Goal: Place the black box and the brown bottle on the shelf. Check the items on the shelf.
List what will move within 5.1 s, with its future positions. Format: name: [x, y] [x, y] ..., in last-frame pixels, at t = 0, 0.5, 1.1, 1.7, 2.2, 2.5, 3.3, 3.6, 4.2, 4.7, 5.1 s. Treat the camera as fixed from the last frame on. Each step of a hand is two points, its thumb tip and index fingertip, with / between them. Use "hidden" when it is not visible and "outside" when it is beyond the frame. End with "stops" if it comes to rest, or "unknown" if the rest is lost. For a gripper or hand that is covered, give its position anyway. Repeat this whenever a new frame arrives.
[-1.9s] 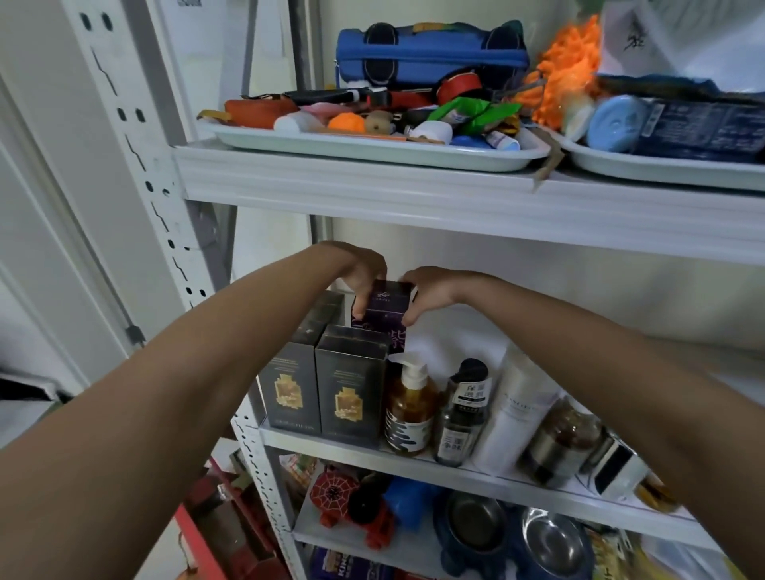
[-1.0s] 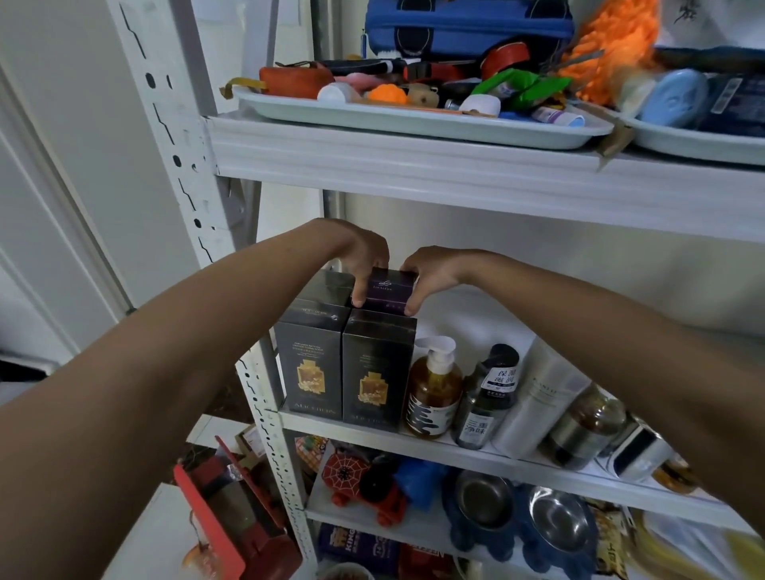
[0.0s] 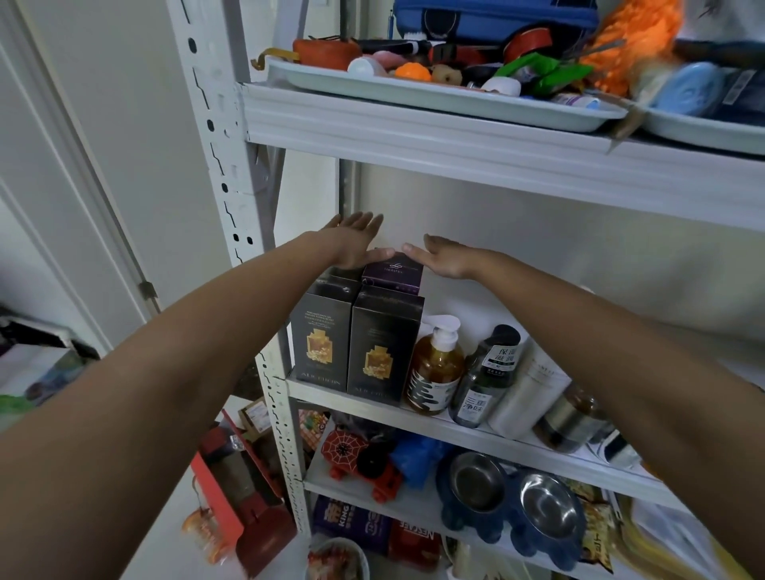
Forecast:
left hand: [390, 252]/[378, 212] [414, 247]/[386, 207] [334, 409]/[381, 384] [333, 367]/[354, 399] [336, 374]/[357, 393] [336, 382]/[360, 382] [385, 419]/[426, 405] [393, 416]/[425, 408] [416, 433]/[463, 417] [439, 430]/[471, 423] [429, 431]/[472, 421]
right hand: [400, 249]/[427, 238] [438, 257]/[462, 226] [388, 412]/[369, 383] [373, 410]/[349, 382] [368, 391]/[355, 372] [363, 383]/[352, 372] [434, 429]/[427, 407] [431, 422]/[427, 400] [464, 444]/[449, 416] [479, 440]/[467, 413] [478, 435]/[468, 411]

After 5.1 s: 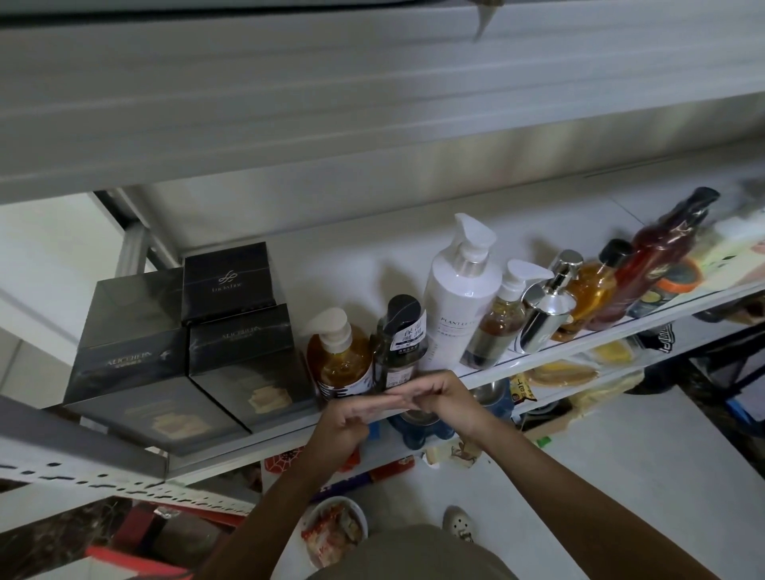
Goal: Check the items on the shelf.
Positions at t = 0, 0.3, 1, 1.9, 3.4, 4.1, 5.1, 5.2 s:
left hand: [367, 431]/[404, 397] [370, 429]/[408, 394] [414, 405]/[434, 384] [455, 396]/[472, 377] [509, 374]/[528, 359] [499, 380]/[509, 359] [514, 381]/[569, 348] [517, 376]/[576, 344]
right hand: [415, 401]/[396, 382] [417, 402]/[393, 381] [448, 392]/[425, 376] [487, 385]/[456, 368] [526, 364]/[501, 353] [526, 367]/[503, 351] [547, 355]/[525, 347] [543, 354]/[524, 346]

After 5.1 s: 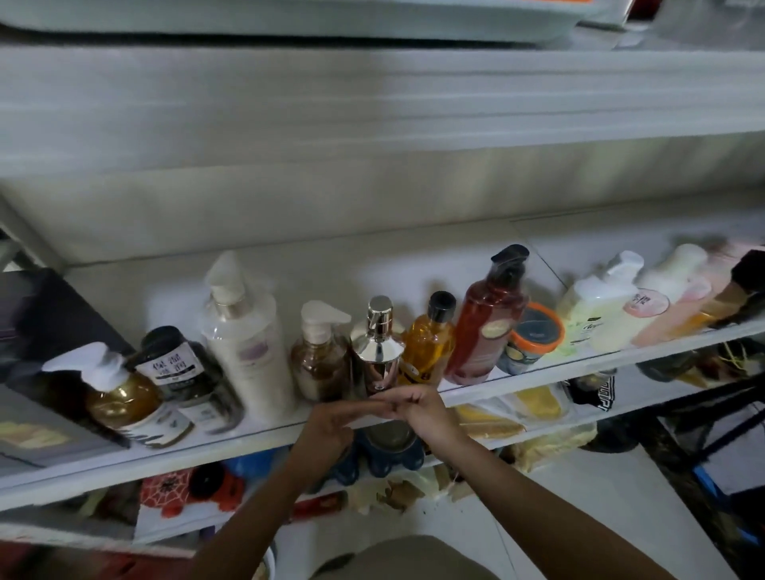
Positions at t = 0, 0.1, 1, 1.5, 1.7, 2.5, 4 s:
left hand: [349, 435]/[394, 405] [352, 431]/[398, 403] [382, 419]/[421, 397] [411, 415]/[442, 387] [437, 392]/[457, 381] [457, 406]/[491, 381] [502, 397]/[529, 373]
right hand: [399, 409]/[381, 397] [396, 408]/[381, 396] [426, 401]/[405, 384] [439, 392]/[430, 372] [450, 394]/[439, 376] [492, 390]/[472, 375] [535, 381]/[522, 365]

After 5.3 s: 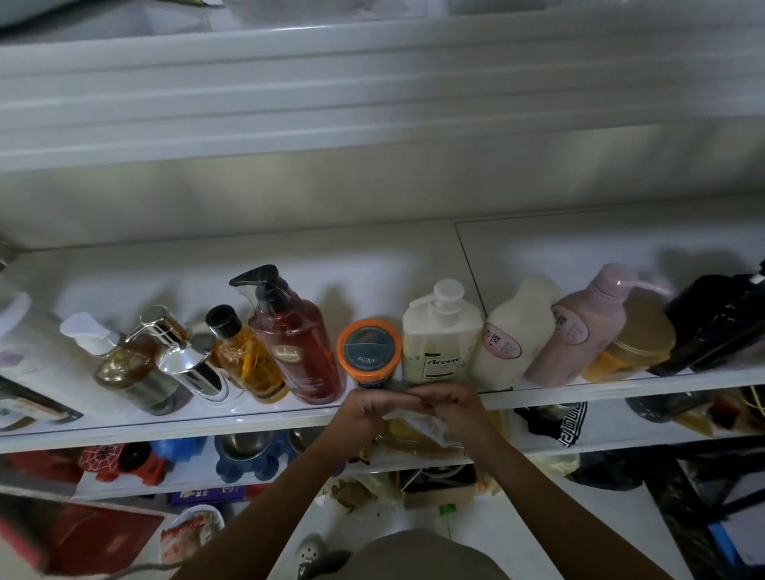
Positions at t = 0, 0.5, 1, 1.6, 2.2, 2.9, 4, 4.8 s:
left hand: [402, 407]/[424, 390] [417, 401]/[438, 385] [426, 389]/[440, 386] [455, 434]/[496, 405] [459, 419]/[494, 394] [510, 425]/[558, 396] [568, 420]/[613, 390] [571, 410]/[611, 386]
right hand: [419, 405]/[407, 385] [444, 401]/[421, 388] [446, 402]/[423, 387] [501, 414]/[483, 395] [506, 402]/[480, 384] [568, 406]/[540, 379] [610, 400]/[594, 382] [604, 389]/[583, 368]

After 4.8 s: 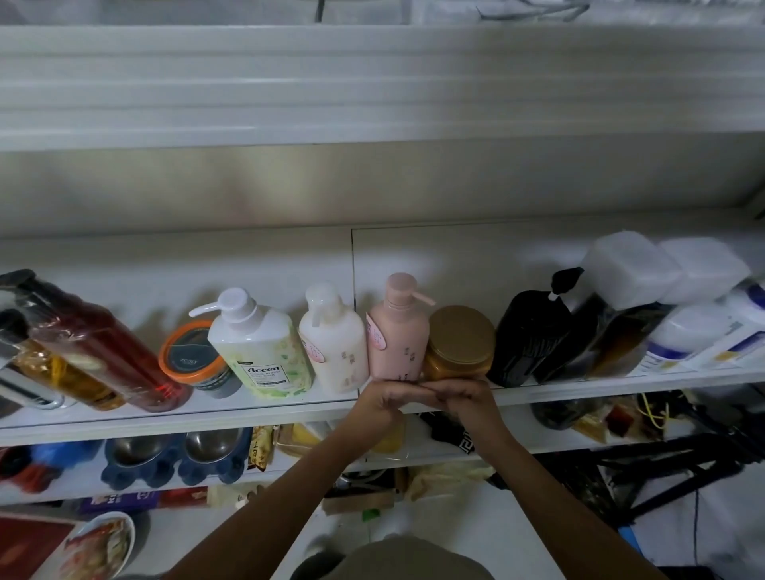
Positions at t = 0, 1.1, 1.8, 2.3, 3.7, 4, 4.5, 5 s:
left hand: [401, 420]/[440, 396] [445, 420]/[479, 385] [487, 397]/[508, 388] [491, 401]/[516, 379] [538, 407]/[575, 375] [551, 409]/[581, 381] [562, 404]/[592, 377] [549, 402]/[574, 372]
right hand: [442, 400]/[423, 379] [491, 388]/[470, 373] [507, 374]/[479, 364] [507, 387]/[498, 379] [573, 380]/[562, 371] [590, 381]/[577, 373] [599, 377]/[596, 370] [579, 374]/[564, 357]

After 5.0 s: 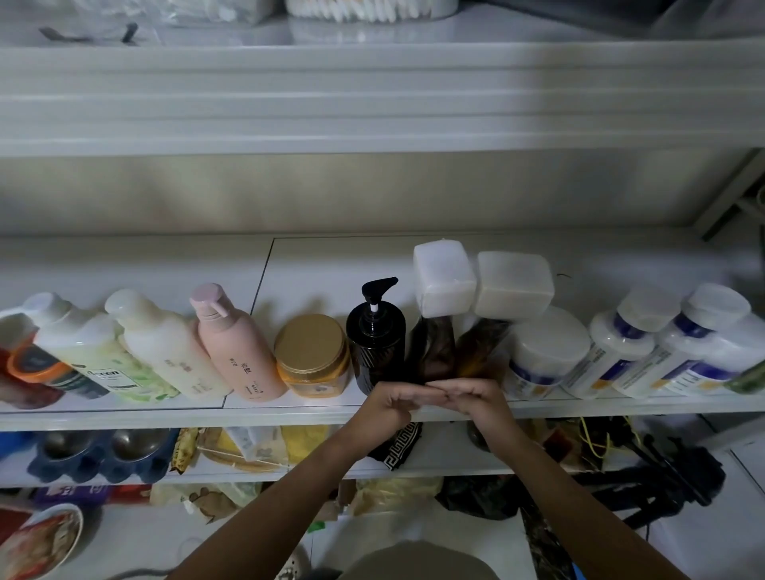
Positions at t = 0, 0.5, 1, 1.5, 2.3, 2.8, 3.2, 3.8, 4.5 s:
left hand: [405, 422]/[440, 392] [432, 425]/[470, 399] [440, 416]/[478, 390] [482, 427]/[524, 401] [544, 397]/[552, 395] [533, 419]/[571, 397] [562, 410]/[591, 388] [548, 418]/[561, 393] [567, 419]/[603, 391]
right hand: [448, 395]/[429, 376] [478, 396]/[458, 389] [489, 397]/[468, 388] [527, 396]/[514, 381] [537, 403]/[526, 389] [567, 405]/[547, 386] [574, 396]/[557, 381] [556, 395]/[543, 380] [607, 398]/[594, 381]

